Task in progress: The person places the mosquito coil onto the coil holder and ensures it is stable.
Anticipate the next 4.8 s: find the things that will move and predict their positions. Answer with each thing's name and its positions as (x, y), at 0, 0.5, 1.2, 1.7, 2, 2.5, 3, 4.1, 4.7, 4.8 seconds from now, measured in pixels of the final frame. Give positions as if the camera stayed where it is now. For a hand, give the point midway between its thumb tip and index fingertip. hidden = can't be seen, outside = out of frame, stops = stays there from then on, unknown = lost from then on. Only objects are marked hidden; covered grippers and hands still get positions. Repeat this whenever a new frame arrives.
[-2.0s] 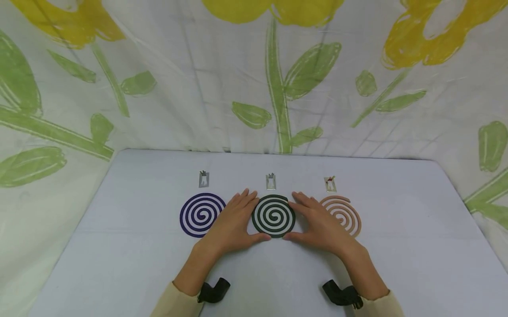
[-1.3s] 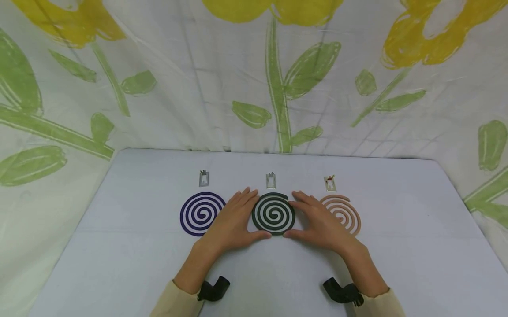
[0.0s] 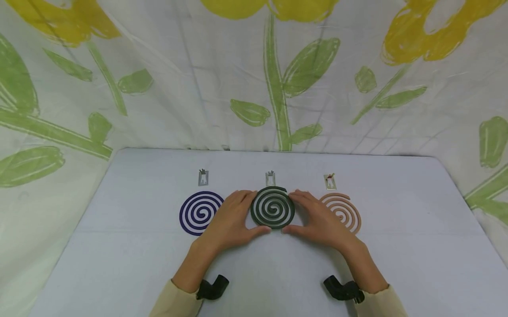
dark green mosquito coil: (273, 207) (274, 207) (273, 210) (273, 210) (272, 208) (271, 203) (271, 195) (272, 178) (270, 168) (270, 167)
left hand: (261, 211) (259, 209) (259, 212) (260, 212) (259, 211) (258, 207) (257, 198) (260, 180) (256, 167) (255, 166)
right hand: (283, 213) (284, 210) (282, 215) (282, 215) (282, 213) (282, 209) (281, 201) (282, 182) (281, 172) (280, 171)

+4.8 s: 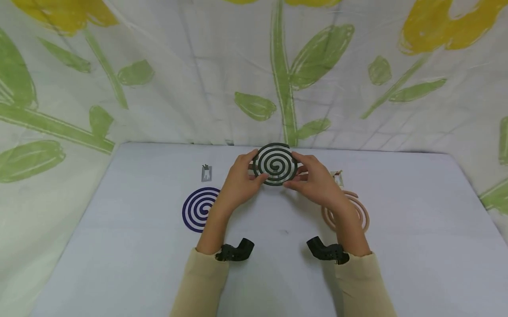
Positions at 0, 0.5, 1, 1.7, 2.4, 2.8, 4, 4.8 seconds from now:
right hand: (286, 168) (287, 166) (285, 161) (282, 156) stops

